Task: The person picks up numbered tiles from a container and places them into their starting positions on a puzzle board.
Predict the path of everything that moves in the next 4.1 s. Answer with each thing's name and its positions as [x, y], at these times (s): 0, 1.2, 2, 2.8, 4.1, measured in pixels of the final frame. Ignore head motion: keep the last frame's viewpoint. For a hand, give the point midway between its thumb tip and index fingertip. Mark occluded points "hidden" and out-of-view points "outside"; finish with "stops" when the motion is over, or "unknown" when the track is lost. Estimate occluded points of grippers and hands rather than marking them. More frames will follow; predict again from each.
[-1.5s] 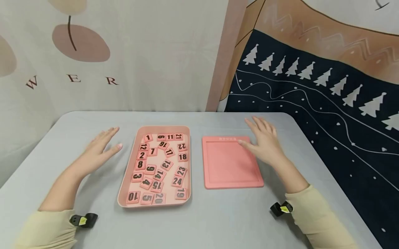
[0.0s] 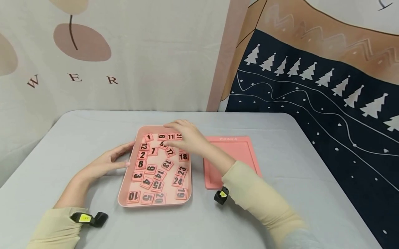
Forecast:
pink number 1 tile: [149, 138] [150, 138] [150, 138] [151, 141] [170, 140]
right hand: [158, 134] [143, 136] [144, 137] [146, 141] [166, 141]

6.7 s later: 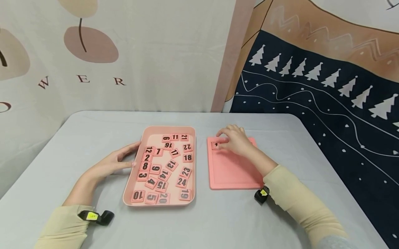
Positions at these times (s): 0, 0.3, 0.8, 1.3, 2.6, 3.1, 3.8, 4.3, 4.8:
right hand: [211, 142] [207, 140] [193, 145] [173, 160] [154, 176] [146, 161] [141, 158] stops

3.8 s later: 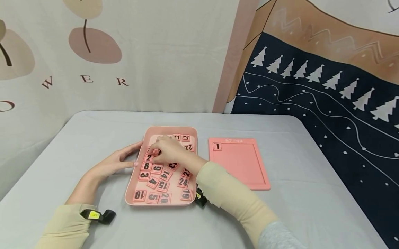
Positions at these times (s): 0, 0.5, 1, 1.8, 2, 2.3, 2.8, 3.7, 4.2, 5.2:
pink number 2 tile: [148, 158] [149, 158] [149, 157] [174, 153] [185, 151] [202, 149] [224, 146] stops
right hand: [143, 158] [144, 158] [145, 158] [169, 153] [181, 152] [198, 149] [219, 147] [222, 147] [219, 145] [160, 167]

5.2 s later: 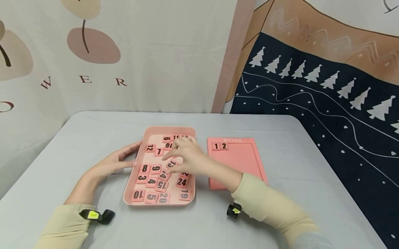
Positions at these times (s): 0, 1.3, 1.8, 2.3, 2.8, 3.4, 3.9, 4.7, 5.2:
pink number 3 tile: [142, 178] [142, 177] [143, 179] [146, 177] [166, 166] [205, 156] [226, 151] [234, 149] [234, 148]
right hand: [159, 167] [137, 180] [136, 181] [139, 178] [160, 167] [199, 157] [221, 153] [229, 151] [228, 151]

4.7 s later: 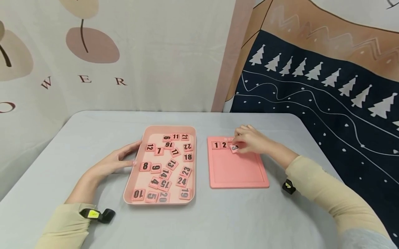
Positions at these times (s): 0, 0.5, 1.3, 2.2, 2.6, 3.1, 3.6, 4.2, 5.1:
right hand: [229, 150] [228, 150] [231, 146] [231, 144] [230, 147] [229, 146] [212, 144] [164, 171] [151, 185]

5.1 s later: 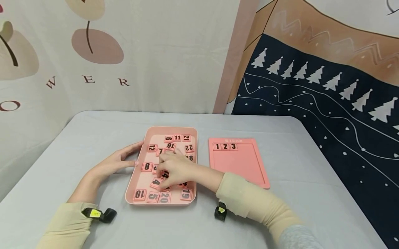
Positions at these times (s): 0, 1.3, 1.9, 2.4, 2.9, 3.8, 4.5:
pink number 4 tile: [156, 183] [159, 179] [179, 168] [212, 154] [236, 151] [242, 147] [242, 146]
right hand: [153, 185] [155, 178] [176, 167] [209, 154] [233, 151] [237, 147] [236, 144]

